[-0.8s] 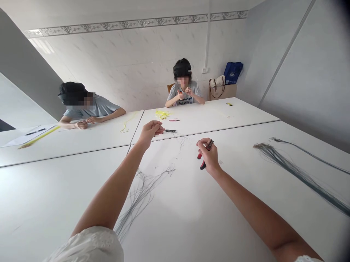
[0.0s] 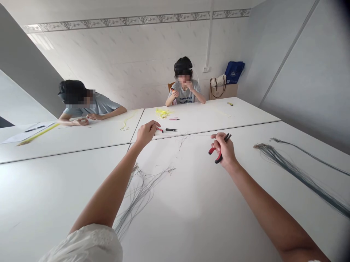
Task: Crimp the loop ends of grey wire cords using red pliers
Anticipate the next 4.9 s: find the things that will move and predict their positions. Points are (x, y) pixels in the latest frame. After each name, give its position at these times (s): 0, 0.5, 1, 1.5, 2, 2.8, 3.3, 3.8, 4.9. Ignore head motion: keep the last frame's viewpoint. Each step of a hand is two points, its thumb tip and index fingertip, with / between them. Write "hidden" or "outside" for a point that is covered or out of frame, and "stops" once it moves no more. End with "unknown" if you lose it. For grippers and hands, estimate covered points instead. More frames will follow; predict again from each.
red and black pliers: (220, 147) (239, 142) (224, 139) (232, 133) (260, 115) (340, 63) (347, 52) (304, 61) (247, 159)
single thin grey wire cord: (182, 142) (199, 137) (208, 154) (210, 149) (221, 136) (286, 90) (310, 89) (267, 106) (215, 168)
left hand: (154, 127)/(159, 128) (145, 130)/(150, 131) (194, 159)/(194, 158) (204, 162)/(205, 165) (188, 158)/(190, 164) (160, 162)/(162, 166) (150, 164)/(151, 168) (156, 172)/(162, 155) (221, 155)/(220, 163)
right hand: (215, 135)/(217, 138) (234, 129)/(237, 133) (215, 129)/(218, 131) (223, 122)/(227, 124) (254, 99)/(260, 106) (346, 54)/outside outside (294, 41)/(306, 42) (223, 157)/(228, 162)

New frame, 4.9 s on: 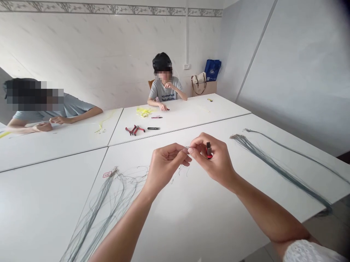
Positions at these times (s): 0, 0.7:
red and black pliers: (209, 150) (219, 156)
single thin grey wire cord: (184, 162) (188, 153)
left hand: (189, 149)/(191, 156) (175, 148)/(177, 165)
right hand: (190, 151)/(194, 154) (206, 139)/(205, 149)

